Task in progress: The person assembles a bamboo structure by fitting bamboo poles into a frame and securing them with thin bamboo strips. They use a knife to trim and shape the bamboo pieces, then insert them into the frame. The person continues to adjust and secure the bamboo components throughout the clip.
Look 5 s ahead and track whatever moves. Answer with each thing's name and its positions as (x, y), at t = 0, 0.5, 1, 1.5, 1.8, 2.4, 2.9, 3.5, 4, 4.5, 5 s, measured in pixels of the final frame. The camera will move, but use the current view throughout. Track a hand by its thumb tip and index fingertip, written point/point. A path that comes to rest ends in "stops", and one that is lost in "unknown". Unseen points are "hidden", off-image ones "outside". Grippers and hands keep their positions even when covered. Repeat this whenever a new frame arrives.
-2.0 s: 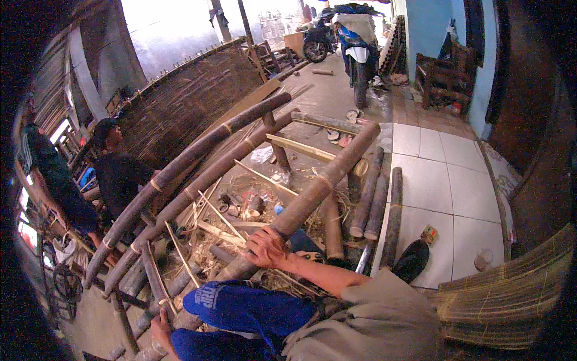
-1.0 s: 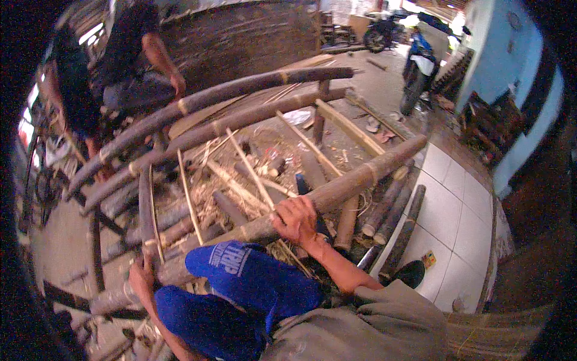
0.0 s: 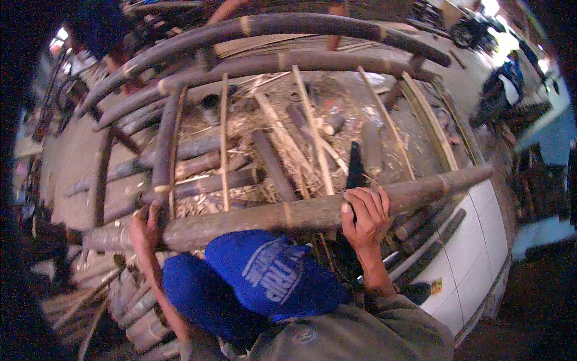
large bamboo frame with slats: (279, 215) (285, 215) (285, 202) (287, 197) (292, 193) (289, 190) (287, 192) (293, 178) (281, 159) (270, 139) (277, 130)
left hand: (153, 204)/(149, 213) (147, 205)/(146, 213) (156, 199)/(150, 203) (158, 196)/(152, 199) (157, 194)/(151, 197) (156, 193)/(150, 195) (155, 197)/(149, 196) (157, 205)/(156, 203) (181, 181)/(172, 179) (172, 151)/(167, 154) (174, 143)/(169, 147)
right hand: (347, 203)/(351, 195) (365, 198)/(367, 191) (370, 179)/(369, 174) (373, 175)/(370, 169) (372, 174)/(369, 169) (371, 172)/(368, 169) (373, 173)/(370, 168) (374, 150)/(372, 144) (376, 119)/(371, 115) (364, 101)/(361, 97) (362, 93)/(358, 90)

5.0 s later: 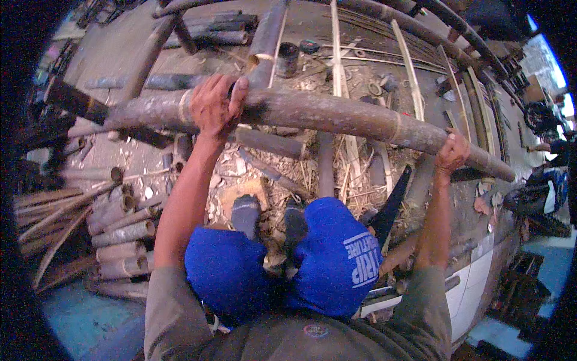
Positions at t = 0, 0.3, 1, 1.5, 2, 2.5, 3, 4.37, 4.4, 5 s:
large bamboo frame with slats: (352, 117) (362, 121) (369, 104) (371, 114) (271, 108) stops
long knife with dark handle: (423, 324) (423, 324) (423, 324) (392, 314) (394, 290) (366, 151) (368, 161) (195, 190) (199, 189) (193, 175)
left hand: (243, 80)/(233, 81) (240, 80)/(232, 75) (225, 87)/(223, 61) (236, 114)/(233, 79) (227, 166)/(222, 139) (218, 218)/(212, 202) (222, 213)/(217, 200) (177, 193)/(180, 188) (179, 194)/(179, 188) (187, 193)/(179, 195)
right hand: (453, 135)/(449, 129) (452, 138)/(451, 133) (397, 284)/(391, 292) (344, 287)/(341, 290) (355, 273)/(366, 267) (363, 171)/(377, 168) (372, 188)/(383, 184) (281, 208)/(288, 200) (282, 211)/(290, 204) (268, 203)/(274, 196)

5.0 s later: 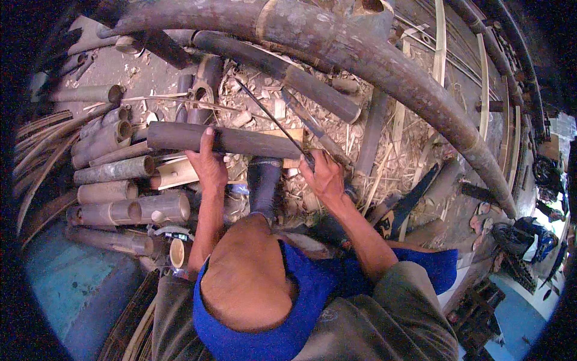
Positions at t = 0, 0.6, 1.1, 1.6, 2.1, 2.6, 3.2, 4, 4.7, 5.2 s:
long knife with dark handle: (275, 123) (293, 136) (294, 140) (286, 142) (275, 125) (275, 120) (295, 137) (293, 135) (274, 119) (283, 120)
left hand: (210, 131)/(195, 130) (209, 136)/(193, 132) (176, 132)/(180, 124) (172, 122)/(173, 122) (170, 125)/(173, 124) (166, 122)/(175, 119) (169, 118)/(171, 116) (165, 120)/(175, 115) (160, 124)/(171, 120) (156, 125)/(165, 120)
right hand: (305, 163)/(313, 156) (309, 170)/(318, 165) (311, 171)/(317, 166) (304, 174)/(313, 168) (301, 168)/(311, 161) (301, 165)/(310, 158) (308, 168)/(315, 160) (309, 169)/(317, 167) (299, 163)/(308, 156) (304, 162)/(313, 158)

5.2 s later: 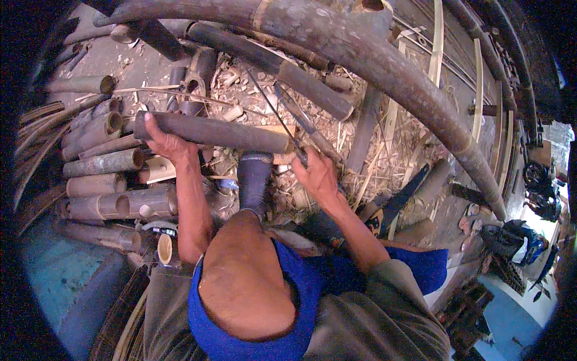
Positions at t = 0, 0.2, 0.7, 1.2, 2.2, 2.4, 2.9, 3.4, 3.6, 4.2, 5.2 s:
long knife with dark handle: (275, 115) (278, 127) (276, 129) (284, 135) (267, 114) (283, 132) (274, 130) (285, 135) (276, 126) (276, 132) (280, 133)

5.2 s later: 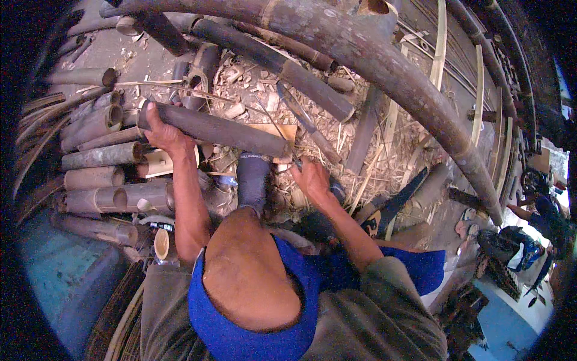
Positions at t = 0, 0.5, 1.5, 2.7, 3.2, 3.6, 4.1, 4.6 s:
long knife with dark handle: (279, 132) (281, 125) (279, 125) (279, 131) (281, 131) (287, 136) (277, 128) (278, 115)
left hand: (150, 107)/(155, 105) (143, 116)/(154, 110) (136, 118)/(148, 110) (135, 118)/(152, 111) (138, 115)/(154, 111) (137, 117)/(154, 111) (132, 124)/(157, 108) (130, 128)/(155, 109)

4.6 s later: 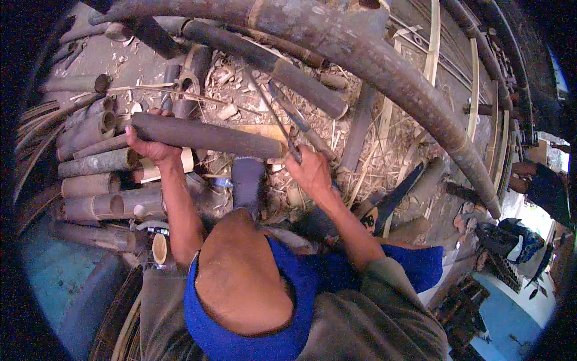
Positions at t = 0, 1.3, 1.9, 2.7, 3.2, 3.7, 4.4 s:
long knife with dark handle: (273, 115) (291, 126) (277, 122) (278, 133) (279, 135) (269, 107) (276, 134)
short dark bamboo tube: (208, 137) (162, 95) (211, 130) (210, 135) (210, 136) (209, 127) (207, 132)
left hand: (124, 130)/(149, 110) (194, 101)/(172, 85) (147, 114)/(158, 108) (153, 115)/(153, 111) (151, 116)/(159, 110) (141, 105)/(144, 103) (138, 111)/(143, 109)
right hand: (289, 155)/(298, 156) (297, 163)/(305, 163) (292, 163)/(298, 159) (290, 168)/(301, 167) (291, 167)/(299, 163) (288, 156)/(298, 149) (286, 162)/(298, 156)

